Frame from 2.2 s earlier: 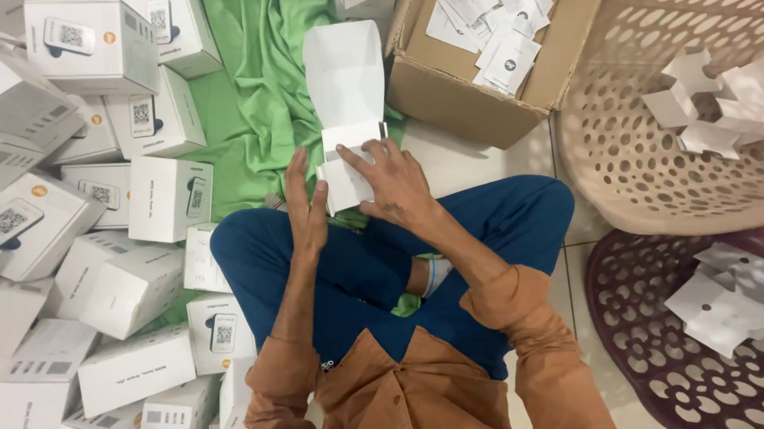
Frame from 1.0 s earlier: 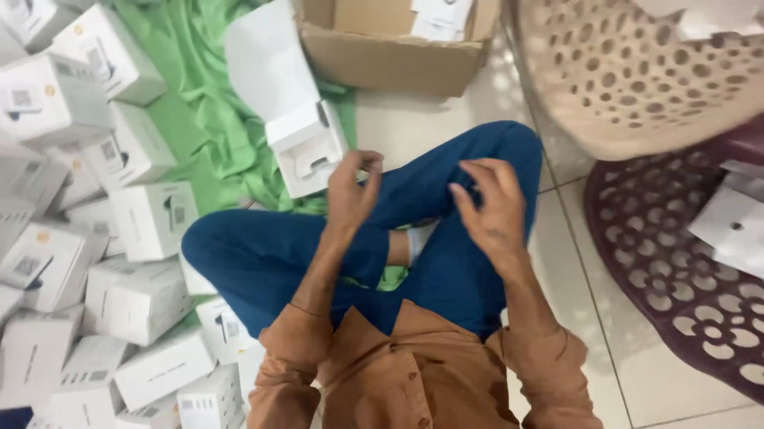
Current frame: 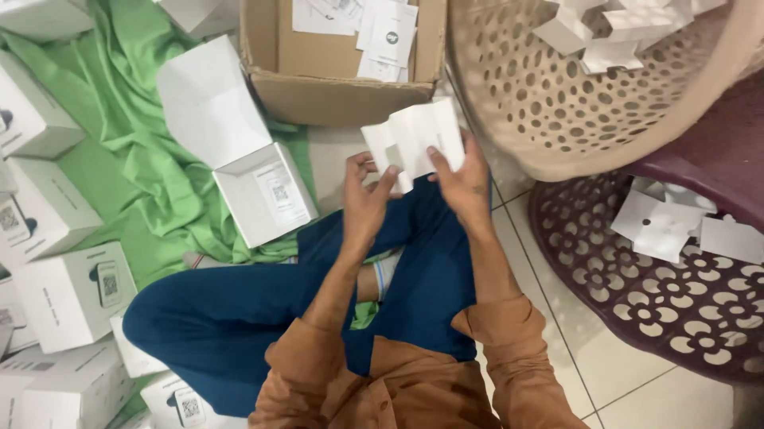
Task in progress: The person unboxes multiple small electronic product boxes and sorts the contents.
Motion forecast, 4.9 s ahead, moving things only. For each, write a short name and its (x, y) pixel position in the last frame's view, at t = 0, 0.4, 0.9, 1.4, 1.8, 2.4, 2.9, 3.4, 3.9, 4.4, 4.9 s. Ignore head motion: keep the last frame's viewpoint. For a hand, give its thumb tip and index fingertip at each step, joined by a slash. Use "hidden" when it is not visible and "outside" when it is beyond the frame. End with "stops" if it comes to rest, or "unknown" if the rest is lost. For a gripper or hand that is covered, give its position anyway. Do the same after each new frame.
white product box with QR code lid: (263, 191) (263, 191) (239, 194) (251, 191) (267, 182) (267, 182) (267, 182) (254, 193) (275, 192) (250, 190) (259, 189)
folded white cardboard tray insert: (414, 141) (620, 34) hidden hidden hidden hidden hidden hidden hidden hidden hidden
small white paper leaflet: (281, 193) (281, 193) (251, 178) (270, 172) (263, 220) (385, 28) (421, 28) (393, 37) stops
left hand: (394, 167)/(378, 151) (511, 92)/(514, 58) (230, 232)/(213, 210) (227, 234)/(211, 211) (245, 216)/(222, 215) (372, 22)/(364, 13) (293, 40)/(284, 17) (164, 155)/(189, 149) (221, 202)/(221, 184) (189, 216)/(199, 198) (207, 226)/(200, 215)
right hand: (428, 148)/(442, 127) (544, 70)/(575, 72) (265, 210)/(234, 187) (276, 214)/(233, 175) (251, 222)/(228, 203) (382, 34)/outside (404, 18)/outside (250, 112)/(247, 134) (284, 171)/(268, 165) (298, 190)/(272, 167) (289, 206)/(270, 157)

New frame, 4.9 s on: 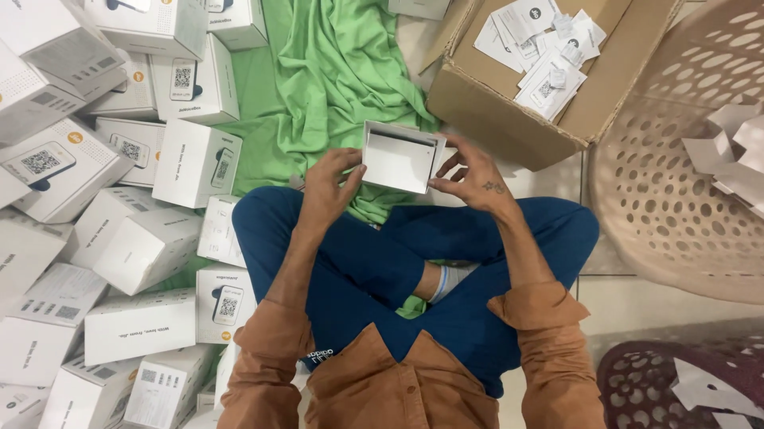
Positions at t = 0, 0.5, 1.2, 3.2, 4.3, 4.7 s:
white product box with QR code lid: (400, 157) (402, 163) (396, 172) outside stops
white product box with QR code lid: (146, 19) (146, 19) (146, 19) (184, 19) (400, 164) (393, 155)
left hand: (362, 165)/(362, 153) (352, 174)/(358, 158) (380, 182)/(363, 144) outside (379, 203)/(373, 187) (400, 202)/(403, 178)
right hand: (433, 185)/(441, 136) (435, 190)/(433, 148) (416, 196)/(430, 144) (256, 42)/(276, 22) (435, 167)/(450, 120) (416, 193)/(421, 147)

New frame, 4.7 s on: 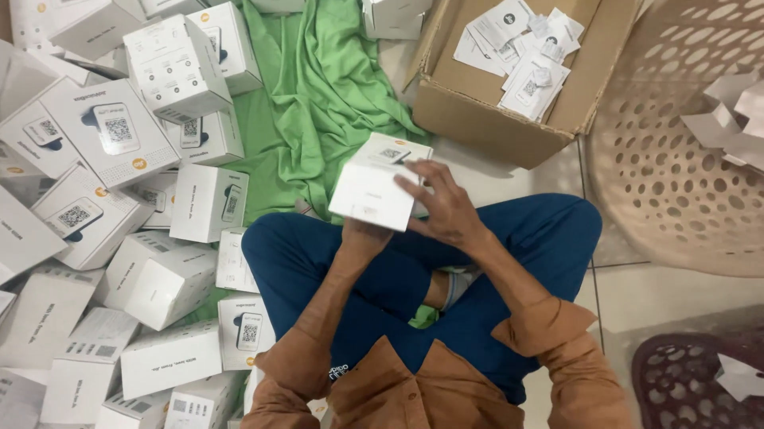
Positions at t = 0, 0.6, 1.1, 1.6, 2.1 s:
white product box with QR code lid: (382, 181) (374, 173) (386, 170) (445, 167) (445, 167)
white cardboard cover insert with hole: hidden (375, 178) (384, 181) (655, 180) (758, 175)
left hand: (395, 224)/(395, 201) (372, 208)/(363, 182) (367, 195)/(338, 166) (599, 179)/(603, 160) (603, 211)/(616, 171)
right hand: (404, 216)/(398, 172) (386, 197)/(377, 160) (403, 211)/(390, 154) (618, 214)/(667, 183) (641, 195)/(683, 174)

